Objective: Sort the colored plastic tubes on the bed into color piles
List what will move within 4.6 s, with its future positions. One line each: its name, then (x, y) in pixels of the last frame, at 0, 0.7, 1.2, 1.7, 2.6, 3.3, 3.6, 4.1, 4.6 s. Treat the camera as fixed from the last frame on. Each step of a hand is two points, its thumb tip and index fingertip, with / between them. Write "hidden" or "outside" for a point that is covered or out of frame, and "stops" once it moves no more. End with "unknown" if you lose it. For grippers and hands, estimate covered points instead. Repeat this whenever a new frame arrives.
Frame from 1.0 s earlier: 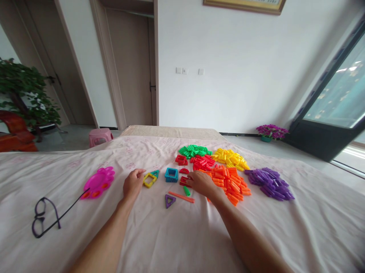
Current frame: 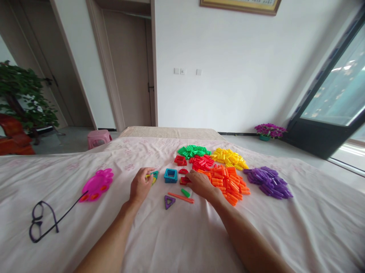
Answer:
red rectangular magnetic tile: (185, 180) (177, 176) (171, 180) (170, 177) (169, 186) (172, 186) (173, 185) (187, 174) (185, 178)
second red rectangular magnetic tile: (184, 182) (176, 177) (170, 181) (168, 177) (166, 188) (171, 188) (171, 186) (185, 181) (185, 181)
left hand: (150, 175)/(154, 170) (166, 175)/(166, 169) unknown
right hand: (187, 182)/(187, 181) (177, 183)/(177, 182) (169, 188)/(169, 186) (170, 184)/(170, 182) (173, 192)/(170, 187) (172, 193)/(171, 189) (171, 194)/(173, 189) (190, 177)/(191, 175) (188, 182)/(185, 177)

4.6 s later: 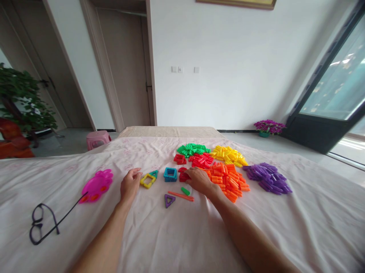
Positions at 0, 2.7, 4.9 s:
yellow square magnetic tile: (148, 180) (147, 180) (149, 172)
teal triangle magnetic tile: (154, 174) (154, 174) (176, 176)
green plastic tube: (185, 191) (189, 155) hidden
left hand: (139, 174)/(140, 170) (143, 175)/(145, 174) (146, 171)/(147, 172)
right hand: (187, 180)/(185, 176) (191, 159)/(189, 160) (176, 174)/(177, 172)

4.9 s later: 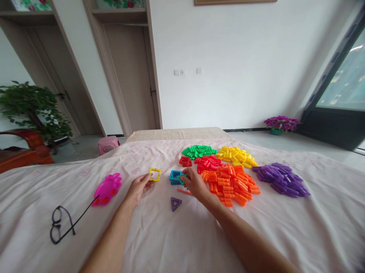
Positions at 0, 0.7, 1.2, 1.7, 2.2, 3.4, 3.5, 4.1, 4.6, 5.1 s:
yellow square magnetic tile: (155, 175) (163, 177) stops
teal triangle magnetic tile: (181, 179) (182, 193) (191, 186) (191, 189) stops
pink plastic toy plate: (108, 189) (108, 189) (108, 189) (108, 189) (108, 189) (108, 189) (108, 189) (112, 183) (137, 170) (145, 179)
black eyeglasses: (59, 224) (59, 224) (59, 224) (59, 224) (59, 224) (59, 224) (59, 224) (59, 224) (88, 202) (95, 198)
left hand: (152, 174)/(153, 175) (159, 182)/(158, 178) (169, 182)/(171, 175) (171, 183)/(173, 177) (171, 184)/(174, 176) (161, 178)/(163, 174) (157, 177)/(160, 173) (120, 181)/(110, 181) (141, 176)/(138, 167) (131, 181)/(132, 179)
right hand: (182, 176)/(183, 175) (181, 188)/(181, 191) (189, 178)/(191, 183) (187, 178)/(185, 179) (193, 179)/(190, 175) (193, 179)/(190, 176) (193, 180)/(188, 173) (203, 172)/(196, 168) (198, 171)/(192, 170) (195, 174)/(188, 173)

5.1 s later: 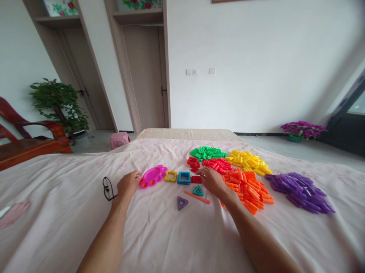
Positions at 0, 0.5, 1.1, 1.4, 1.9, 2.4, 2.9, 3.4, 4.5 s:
pink plastic toy plate: (153, 177) (153, 177) (153, 177) (154, 177) (162, 160) (162, 160) (162, 160) (162, 160) (169, 161)
black eyeglasses: (108, 189) (81, 196) (17, 215) (32, 205) stops
left hand: (140, 177)/(141, 175) (108, 182)/(112, 180) (78, 182)/(79, 178) (150, 189)/(151, 174) (162, 163)/(158, 160) (153, 178)/(152, 173) (152, 179)/(152, 174) (155, 174)/(153, 167) (166, 168)/(168, 166)
right hand: (203, 176)/(196, 174) (202, 176)/(196, 176) (202, 176)/(195, 176) (206, 174)/(199, 173) (210, 172)/(204, 170) (194, 172)/(199, 169) (196, 172)/(197, 171) (198, 176)/(195, 174) (197, 188)/(190, 188)

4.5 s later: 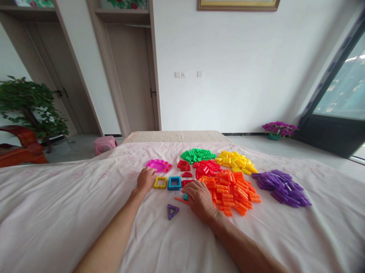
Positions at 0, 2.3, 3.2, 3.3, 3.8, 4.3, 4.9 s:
thin orange stick: (182, 200) (182, 200) (182, 200) (182, 200) (181, 202) (179, 207) (178, 207)
left hand: (155, 173)/(157, 171) (154, 162)/(153, 161) (155, 167)/(154, 170) (153, 170)/(152, 172) (136, 190)/(137, 189) (133, 199)/(139, 196) (155, 191)/(157, 177)
right hand: (188, 193)/(181, 193) (188, 193)/(182, 196) (188, 194)/(185, 195) (187, 198)/(186, 198) (184, 200)/(186, 198) (188, 203)/(188, 207) (189, 206)/(186, 209)

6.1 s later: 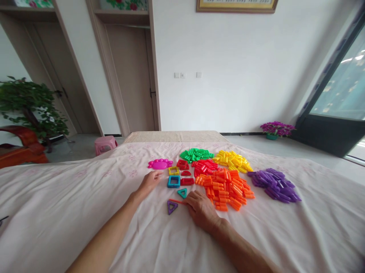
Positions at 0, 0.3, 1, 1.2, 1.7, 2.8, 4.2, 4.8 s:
left hand: (161, 178)/(163, 174) (143, 193)/(148, 187) (142, 193)/(147, 188) (142, 193)/(147, 188) (142, 191)/(146, 185) (63, 193)/(59, 190) (138, 196)/(139, 187) (138, 195)/(139, 187)
right hand: (188, 204)/(184, 207) (186, 203)/(183, 206) (187, 204)/(183, 208) (186, 204)/(181, 207) (185, 203)/(181, 204) (188, 199)/(186, 202) (190, 197)/(187, 197) (190, 197)/(189, 200)

